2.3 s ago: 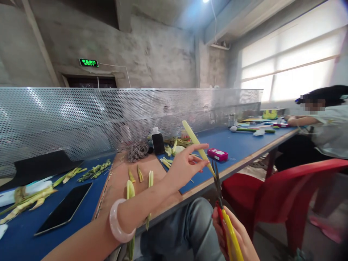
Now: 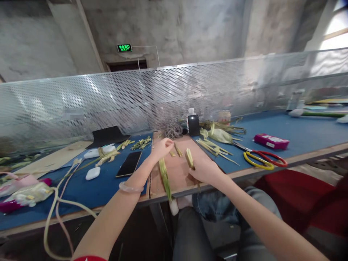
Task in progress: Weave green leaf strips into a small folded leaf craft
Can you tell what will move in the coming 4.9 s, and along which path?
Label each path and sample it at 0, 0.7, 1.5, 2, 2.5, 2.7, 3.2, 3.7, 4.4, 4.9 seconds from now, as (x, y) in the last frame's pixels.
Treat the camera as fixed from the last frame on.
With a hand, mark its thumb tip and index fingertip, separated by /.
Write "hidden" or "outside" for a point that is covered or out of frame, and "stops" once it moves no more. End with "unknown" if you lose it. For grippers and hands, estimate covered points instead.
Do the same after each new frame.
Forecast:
red and yellow handled scissors: (256, 154) (248, 153) (247, 153) (247, 153) (259, 165) (261, 166) (269, 179) (270, 188) (267, 191) (272, 190)
narrow green leaf strip: (191, 162) (198, 132) (193, 118) (199, 107) (222, 113) (225, 115) (235, 121) (241, 126) (241, 130) (242, 133)
left hand: (173, 146)/(173, 144) (204, 137)/(206, 132) (199, 121)/(198, 112) (206, 111)/(204, 101) (234, 120)/(232, 111) (236, 123)/(236, 113) (246, 130)/(246, 121) (252, 137)/(254, 126) (252, 141)/(254, 130) (254, 143)/(257, 129)
right hand: (192, 169)/(193, 166) (245, 151)/(254, 154) unknown

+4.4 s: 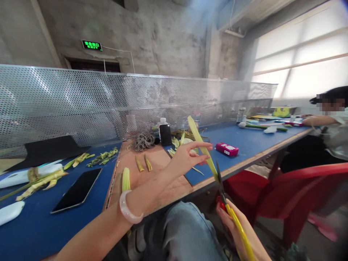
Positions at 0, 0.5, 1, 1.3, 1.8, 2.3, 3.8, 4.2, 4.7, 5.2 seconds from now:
red and yellow handled scissors: (225, 204) (229, 202) (229, 204) (224, 205) (218, 208) (218, 208) (180, 176) (137, 165) (155, 155) (154, 156)
narrow green leaf strip: (202, 146) (203, 149) (198, 156) (188, 151) (190, 151) (192, 151) hidden hidden hidden hidden
broad pale green husk leaf: (126, 185) (126, 185) (126, 185) (126, 185) (126, 185) (126, 185) (115, 199) (119, 197) (126, 186) (128, 184)
left hand: (210, 157)/(212, 146) (212, 159)/(214, 145) (202, 157)/(198, 156) (195, 157)/(193, 152) (198, 156)/(198, 144) (200, 154)/(196, 137) (135, 171)/(131, 170) (137, 151)/(131, 152) (143, 160)/(142, 152) (144, 162)/(147, 155)
right hand: (215, 208)/(219, 215) (220, 205)/(222, 213) (220, 205)/(220, 211) (215, 208)/(215, 213) (211, 212)/(209, 215) (211, 211)/(210, 218) (173, 185)/(176, 187) (129, 174)/(134, 171) (143, 164)/(148, 164) (143, 158)/(149, 159)

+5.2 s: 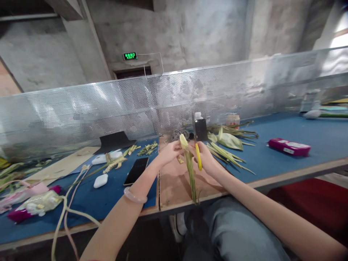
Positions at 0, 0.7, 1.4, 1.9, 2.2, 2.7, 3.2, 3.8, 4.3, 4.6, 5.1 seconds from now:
red and yellow handled scissors: (197, 146) (191, 146) (189, 144) (202, 143) (205, 146) (207, 145) (210, 145) (210, 146) (212, 147) (213, 145) (218, 141)
broad pale green husk leaf: (189, 165) (186, 172) (196, 176) (175, 162) (175, 158) (180, 162) (181, 160) (183, 157) (184, 155) (185, 155) (185, 152)
left hand: (187, 151)/(188, 145) (188, 146)/(189, 149) (188, 151)/(187, 155) (184, 145)/(183, 149) (185, 145)/(185, 148) (185, 148)/(189, 147) (191, 155)/(189, 146) (193, 161)/(189, 144) (192, 161)/(191, 139) (190, 159)/(190, 138) (183, 147)/(182, 151)
right hand: (188, 147)/(192, 149) (188, 153)/(191, 148) (190, 149)/(191, 140) (191, 147)/(195, 145) (193, 147)/(197, 145) (195, 146)/(200, 144) (197, 147)/(202, 146) (196, 147)/(198, 147) (198, 144)/(198, 144) (199, 144)/(202, 144) (203, 142)/(209, 141)

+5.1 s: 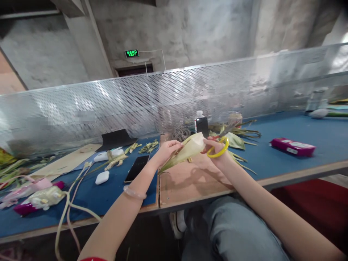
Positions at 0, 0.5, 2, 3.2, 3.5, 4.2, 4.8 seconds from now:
red and yellow handled scissors: (219, 141) (218, 141) (201, 146) (203, 146) (202, 148) (205, 147) (248, 147)
broad pale green husk leaf: (185, 151) (185, 153) (185, 168) (176, 171) (174, 172) (166, 157) (161, 149)
thin torn leaf strip: hidden hidden hidden hidden hidden (189, 171) (207, 163)
right hand: (204, 141)/(210, 140) (203, 140)/(209, 139) (192, 151)/(196, 150) (191, 153)/(194, 150) (190, 157)/(192, 151) (194, 153)/(196, 149) (223, 148)/(228, 148)

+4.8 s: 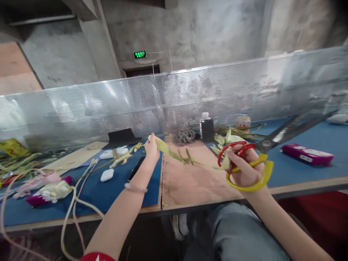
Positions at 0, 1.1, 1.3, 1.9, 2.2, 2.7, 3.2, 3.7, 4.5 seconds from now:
red and yellow handled scissors: (257, 152) (259, 139) (250, 137) (250, 138) (252, 139) (275, 169) (287, 201) (293, 203) (308, 212)
broad pale green husk leaf: (165, 149) (180, 159) stops
thin torn leaf strip: (212, 167) (214, 165) (213, 168) (220, 172) (241, 185) (221, 129) (226, 113) (243, 122) (254, 123)
left hand: (153, 133)/(155, 139) (205, 160)/(209, 166) (216, 168)/(223, 178) (224, 174)/(234, 176) (242, 174)/(250, 181) (231, 133)/(228, 133) (239, 116)/(233, 120) (255, 129)/(249, 134) (269, 130)/(261, 134)
right hand: (229, 152)/(235, 152) (234, 140)/(241, 138) (230, 139)/(236, 138) (233, 139)/(236, 139) (237, 142)/(239, 142) (264, 162)/(251, 166) (269, 194)/(263, 193) (271, 195)/(265, 196) (283, 204)/(290, 222)

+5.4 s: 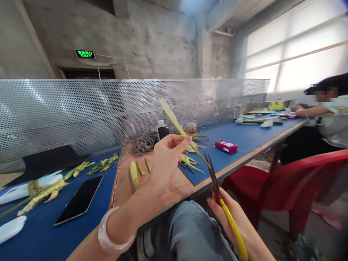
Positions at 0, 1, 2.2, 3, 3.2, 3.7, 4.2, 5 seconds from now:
red and yellow handled scissors: (220, 198) (219, 197) (221, 203) (197, 167) (199, 166) (197, 168) (199, 163) (215, 185)
broad pale green husk leaf: (134, 177) (134, 177) (135, 185) (174, 173) (174, 173) (172, 177) (172, 171) (161, 122)
left hand: (191, 139)/(188, 141) (190, 141)/(187, 143) (146, 165)/(141, 166) (179, 167)/(182, 176) (185, 174)/(185, 181) (175, 170)/(177, 165) (173, 177)/(176, 170) (178, 132)/(167, 123)
right hand: (206, 200)/(210, 203) (207, 196)/(210, 204) (207, 202)/(214, 213) (186, 165)/(187, 172) (185, 163)/(190, 172) (186, 166)/(190, 175) (189, 159)/(190, 167) (202, 182)/(203, 185)

